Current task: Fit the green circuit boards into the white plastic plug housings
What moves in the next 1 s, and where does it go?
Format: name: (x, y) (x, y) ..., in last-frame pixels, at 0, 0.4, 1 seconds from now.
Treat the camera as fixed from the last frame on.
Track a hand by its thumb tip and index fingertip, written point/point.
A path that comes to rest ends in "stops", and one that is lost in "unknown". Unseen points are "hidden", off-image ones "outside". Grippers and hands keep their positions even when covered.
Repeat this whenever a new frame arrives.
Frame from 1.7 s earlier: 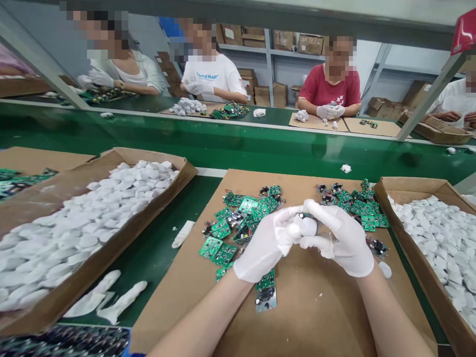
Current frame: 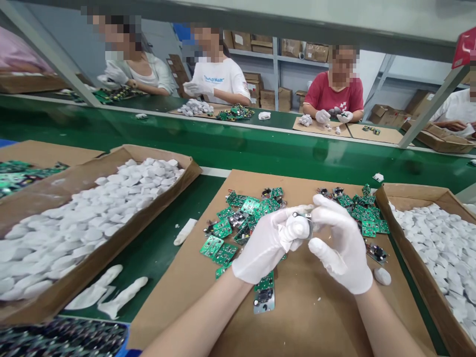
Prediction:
green circuit board: (306, 222) (311, 222) (308, 235)
white plastic housing: (299, 227) (305, 225) (309, 226)
left hand: (315, 220)/(311, 229) (300, 214)/(317, 222) (307, 216)/(305, 237)

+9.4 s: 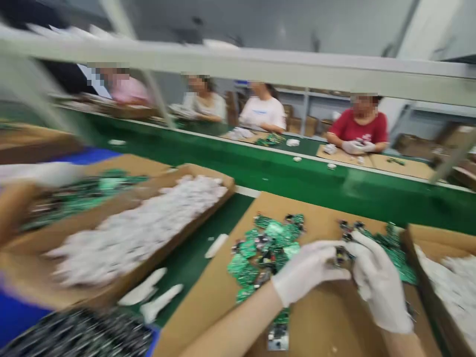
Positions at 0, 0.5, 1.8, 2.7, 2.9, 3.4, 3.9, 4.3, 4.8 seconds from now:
green circuit board: (342, 257) (343, 257) (342, 257) (344, 264) (346, 267) (346, 273) (340, 272) (342, 266) (344, 260)
white plastic housing: hidden hidden (348, 261) (345, 260) (346, 269) (346, 276) (339, 266) (342, 272) (336, 256)
left hand: (349, 261)/(352, 252) (345, 251)/(352, 244) (354, 263)/(353, 250) (347, 253)/(352, 247) (348, 262)/(356, 255) (357, 272)/(342, 287) (354, 265)/(355, 274) (354, 269)/(344, 283) (341, 249)/(344, 261)

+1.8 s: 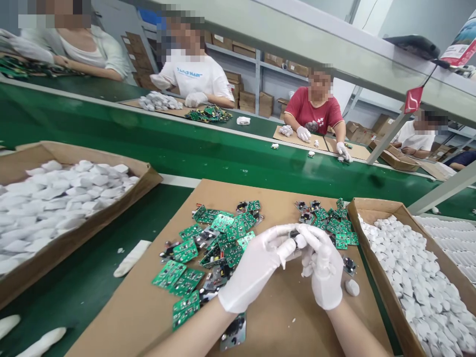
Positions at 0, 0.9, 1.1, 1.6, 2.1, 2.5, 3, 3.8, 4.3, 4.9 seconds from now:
green circuit board: (295, 238) (294, 246) (297, 248) (296, 254) (290, 254) (292, 248) (295, 241) (289, 235) (290, 239) (291, 240)
white plastic housing: (300, 241) (296, 242) (297, 250) (296, 257) (289, 249) (292, 254) (287, 240) (283, 232) (284, 239) (285, 239)
left hand: (305, 242)/(304, 229) (296, 235)/(303, 227) (298, 244)/(306, 234) (305, 251)/(293, 268) (303, 245)/(306, 252) (303, 249)/(295, 264) (292, 232)/(295, 242) (286, 223)/(292, 221) (285, 229)/(296, 226) (286, 229)/(296, 225)

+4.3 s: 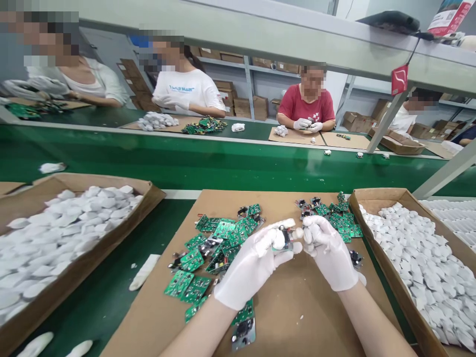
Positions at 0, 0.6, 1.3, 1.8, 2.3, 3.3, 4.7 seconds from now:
green circuit board: (285, 239) (287, 240) (287, 240) (290, 244) (292, 249) (292, 261) (299, 254)
white plastic housing: (278, 239) (280, 239) (285, 246) (287, 250) (288, 253) (288, 259) (296, 251)
left hand: (277, 229)/(290, 225) (280, 230)/(292, 224) (291, 238)/(299, 230) (291, 239)/(300, 240) (292, 241)/(306, 246) (295, 259)/(281, 265) (300, 244)/(296, 263)
right hand: (311, 231)/(306, 224) (313, 223)/(306, 222) (291, 282)/(298, 231) (303, 263)/(321, 229) (288, 271)/(294, 235) (284, 270)/(289, 232) unknown

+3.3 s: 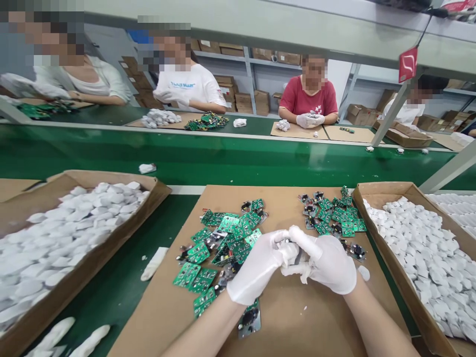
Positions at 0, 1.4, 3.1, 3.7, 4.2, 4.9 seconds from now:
white plastic housing: (290, 252) (298, 244) (296, 246) (290, 246) (290, 245) (300, 250)
left hand: (297, 252)/(283, 258) (302, 237)/(298, 256) (278, 227)/(297, 250) (284, 232)/(293, 249) (282, 229)/(287, 255) (292, 235)/(295, 261)

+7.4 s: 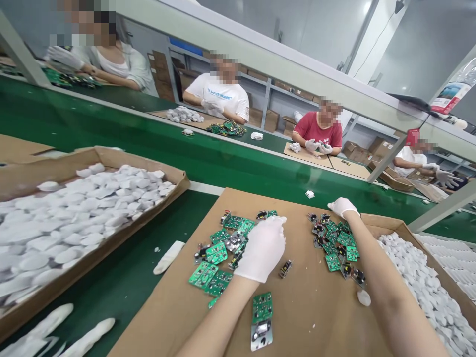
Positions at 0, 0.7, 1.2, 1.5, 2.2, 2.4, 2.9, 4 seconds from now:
green circuit board: (272, 215) (293, 230) (303, 230) (305, 233) (307, 231) (307, 230) (313, 235) (313, 237)
left hand: (287, 232)/(293, 224) (297, 231)/(303, 229) (305, 226)/(303, 224) (309, 225)/(302, 220) (307, 221)/(306, 216) (313, 229)/(304, 213) (319, 238)/(313, 223) (319, 237)/(314, 224)

